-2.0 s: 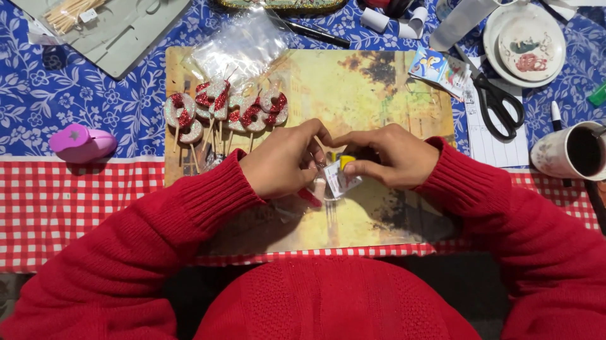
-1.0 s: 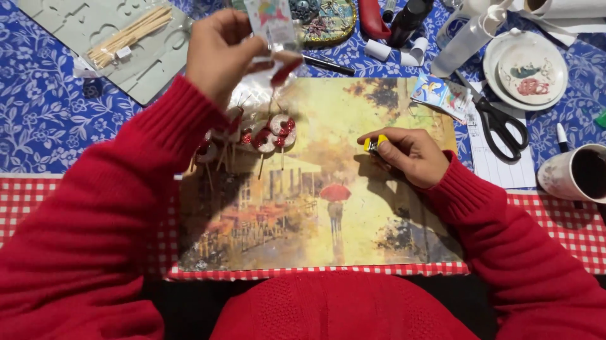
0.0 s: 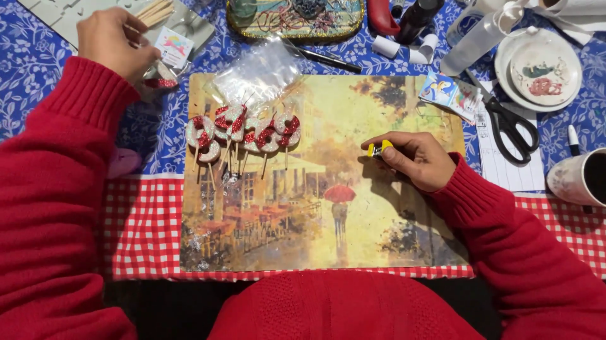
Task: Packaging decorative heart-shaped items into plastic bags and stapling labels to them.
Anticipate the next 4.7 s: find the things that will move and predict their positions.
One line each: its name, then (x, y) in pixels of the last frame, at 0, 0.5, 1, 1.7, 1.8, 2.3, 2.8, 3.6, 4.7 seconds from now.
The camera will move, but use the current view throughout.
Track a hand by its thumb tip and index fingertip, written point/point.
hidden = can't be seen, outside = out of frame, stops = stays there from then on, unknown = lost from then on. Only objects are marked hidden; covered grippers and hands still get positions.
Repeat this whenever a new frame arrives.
bagged glitter candle with label: (165, 68) (161, 81) stops
small yellow stapler: (381, 150) (374, 153) (380, 147) (393, 111) (396, 113) (415, 123) stops
small clear plastic bag: hidden hidden hidden (271, 52) (260, 28) (291, 128) (293, 163) (316, 201) (321, 199)
red and white glitter candle on a stick: (287, 130) (287, 130) (287, 130) (287, 130) (287, 130) (287, 130) (327, 127) (376, 136) (369, 142)
left hand: (155, 47)/(140, 30) (272, 63)/(249, 40) (250, 33)/(255, 13) (246, 39)/(263, 15) (237, 19)/(247, 14) (291, 111)/(294, 104) (295, 135)/(301, 130) (327, 184)/(319, 178) (330, 197)/(315, 186)
right hand: (384, 151)/(368, 149) (370, 168)/(365, 137) (372, 167)/(366, 132) (382, 121)/(387, 96) (374, 126)/(380, 96) (287, 115)/(297, 116) (324, 102)/(324, 105) (392, 100)/(387, 103) (389, 109)/(383, 114)

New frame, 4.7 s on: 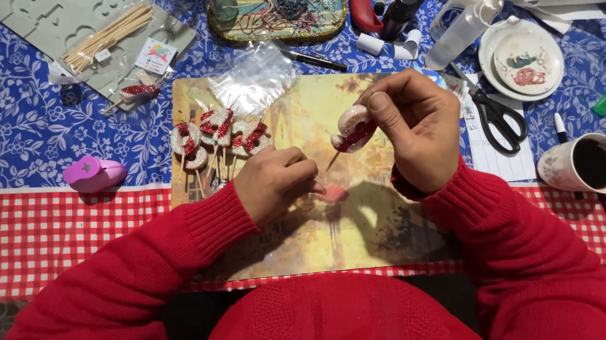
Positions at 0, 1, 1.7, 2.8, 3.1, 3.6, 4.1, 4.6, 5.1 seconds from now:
small clear plastic bag: (312, 192) (315, 193) (311, 190) (308, 194) (299, 189) (298, 187) (306, 171) (307, 166) (307, 161)
red and white glitter candle on a stick: (356, 130) (331, 152) (331, 159) (316, 160) (306, 172) (300, 179) (314, 155) (306, 170) (304, 164)
left hand: (321, 190)/(306, 178) (324, 192)/(305, 179) (321, 188)/(300, 178) (316, 167)/(300, 165) (305, 148)/(292, 148) (298, 139)/(290, 137) (312, 170)/(314, 140) (301, 154)/(308, 145) (290, 142)/(298, 133)
right hand: (375, 97)/(369, 102) (337, 127)/(337, 129) (330, 136)/(329, 140) (321, 133)/(323, 134) (313, 141)/(315, 142) (306, 163)/(309, 159) (334, 122)/(340, 114) (327, 152)/(329, 133) (332, 146)/(328, 132)

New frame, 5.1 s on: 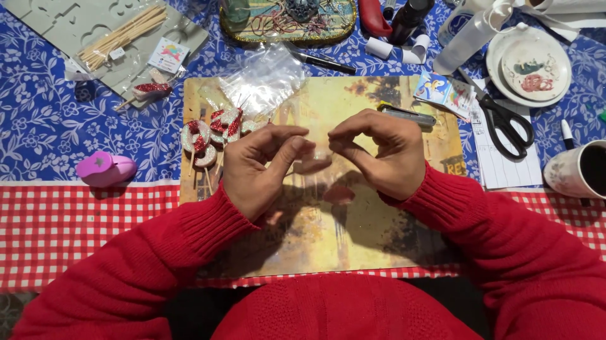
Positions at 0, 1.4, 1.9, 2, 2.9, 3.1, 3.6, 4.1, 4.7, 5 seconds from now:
small clear plastic bag: (313, 162) (315, 164) (314, 174) (312, 176) (307, 178) stops
red and white glitter candle on a stick: (312, 162) (320, 163) (319, 170) (315, 172) (310, 177) stops
small colorful label with blue cartoon back: (433, 88) (433, 88) (433, 88) (433, 88) (428, 81) (428, 81) (423, 80) (361, 139) (327, 146) (333, 147)
left hand: (297, 144)/(305, 134) (309, 147)/(305, 128) (305, 141)/(303, 137) (302, 141)/(302, 133) (305, 148)/(308, 143) (305, 148)/(308, 143) (303, 148)/(307, 143) (309, 151)/(312, 146) (306, 151)/(312, 144) (308, 150)/(307, 143)
right hand: (338, 148)/(335, 134) (336, 128)/(337, 133) (334, 132)/(336, 137) (336, 135)/(338, 137) (440, 100)/(447, 70) (439, 103)/(447, 71) (436, 100)/(442, 69) (365, 129)/(357, 97) (333, 139)/(340, 130) (333, 143)/(332, 126)

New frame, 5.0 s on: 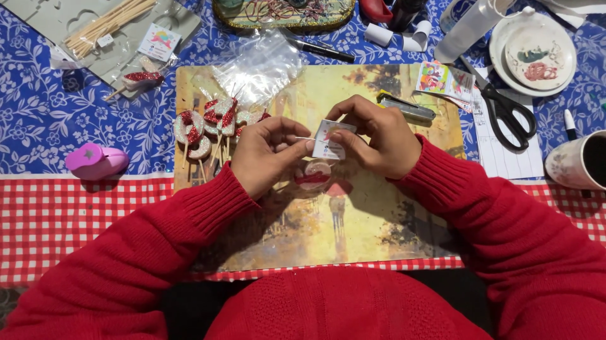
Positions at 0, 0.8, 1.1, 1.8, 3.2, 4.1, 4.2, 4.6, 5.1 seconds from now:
small yellow stapler: (407, 110) (407, 110) (407, 110) (407, 110) (361, 155) (354, 143) (353, 142) (358, 140) (360, 161)
small clear plastic bag: (309, 177) (312, 183) (313, 183) (310, 184) (304, 187) (304, 184) (306, 186) (295, 189) (300, 187)
red and white glitter candle on a stick: (312, 176) (316, 183) (316, 182) (314, 183) hidden hidden hidden (294, 192) (298, 189)
small colorful label with blue cartoon back: (334, 140) (332, 145) (331, 145) (334, 145) (326, 158) (336, 186) (335, 186) (325, 163) (329, 161)
left hand: (308, 145)/(308, 138) (309, 144)/(311, 141) (307, 141)/(309, 138) (314, 159)/(314, 154) (305, 162)/(306, 159) (316, 186)/(317, 180) (313, 185)/(314, 179) (305, 167)/(303, 166) (308, 161)/(306, 157)
right hand: (334, 137)/(333, 120) (326, 152)/(323, 124) (325, 154)/(325, 129) (326, 147)/(332, 122) (353, 176)/(348, 141) (356, 155)/(357, 134) (353, 157)/(356, 134) (360, 145)/(345, 128) (357, 181)/(346, 144)

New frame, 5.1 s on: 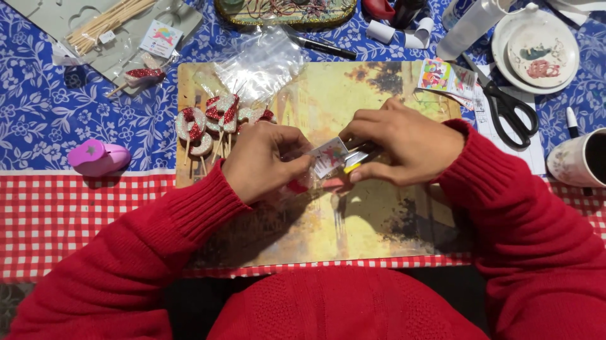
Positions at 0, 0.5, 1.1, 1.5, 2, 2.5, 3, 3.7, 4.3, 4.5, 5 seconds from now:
small yellow stapler: (360, 158) (358, 164) (345, 162) (343, 160) (340, 159) (339, 146) (333, 152) (351, 139) (363, 142) (368, 143) (380, 146)
small clear plastic bag: (299, 184) (324, 167) (317, 175) (311, 180) (305, 187) (297, 166) (296, 168) (296, 161) (321, 148) (322, 149) (327, 156)
red and white glitter candle on a stick: (297, 186) hidden hidden hidden hidden (299, 165) (300, 165) (299, 157) (321, 150) (323, 151) (328, 158)
small colorful label with blue cartoon back: (329, 158) (346, 150) (339, 154) (334, 153) (337, 146) (328, 130) (326, 126) (325, 119) (342, 113) (342, 114) (332, 128)
left hand: (307, 158)/(305, 154) (326, 150)/(323, 146) (324, 159)/(323, 154) (321, 161)/(316, 157) (318, 152)/(315, 145) (311, 138)/(307, 138) (312, 138)/(303, 135) (308, 125)/(301, 125) (321, 130)/(317, 129) (324, 131)/(321, 127) (325, 144)/(321, 131)
right hand: (357, 178)/(345, 141) (353, 188)/(333, 152) (338, 187)/(330, 162) (333, 179)/(329, 165) (343, 182)/(340, 133) (339, 148)/(331, 134) (341, 153)/(324, 135) (356, 135)/(341, 121) (347, 141)/(346, 128) (346, 138)/(345, 128) (349, 141)/(356, 137)

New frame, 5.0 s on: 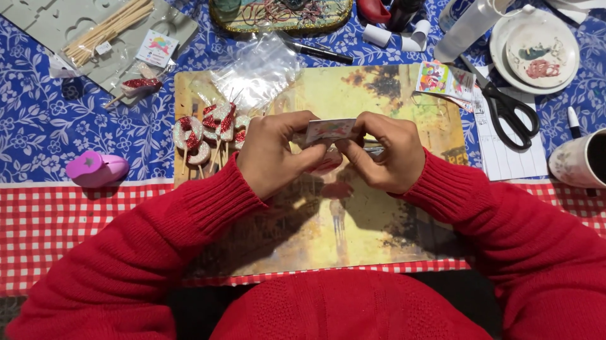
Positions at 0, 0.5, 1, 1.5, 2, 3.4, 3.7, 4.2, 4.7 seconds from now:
small clear plastic bag: (326, 160) (326, 166) (322, 154) (317, 141) (318, 148) (327, 155) (331, 153) (341, 107) (326, 118)
red and white glitter candle on a stick: (327, 161) (328, 170) (324, 156) (319, 139) (320, 147) (330, 155) (336, 152) (349, 102) (332, 121)
small colorful label with blue cartoon back: (330, 131) (330, 138) (332, 148) (332, 186) (334, 195) (343, 204) (343, 198) (334, 150) (325, 167)
left hand: (323, 148)/(319, 135) (332, 154)/(324, 132) (327, 149)/(329, 134) (313, 172)/(325, 154) (314, 181)/(327, 162) (325, 186)/(334, 172) (322, 182)/(334, 166) (297, 171)/(303, 157) (326, 153)/(337, 156)
right hand: (347, 145)/(354, 141) (343, 150)/(350, 143) (350, 144)/(353, 134) (361, 155)/(339, 165) (353, 164)/(342, 170) (351, 172)/(339, 174) (352, 166)/(352, 174) (365, 137)/(360, 139) (349, 158)/(349, 162)

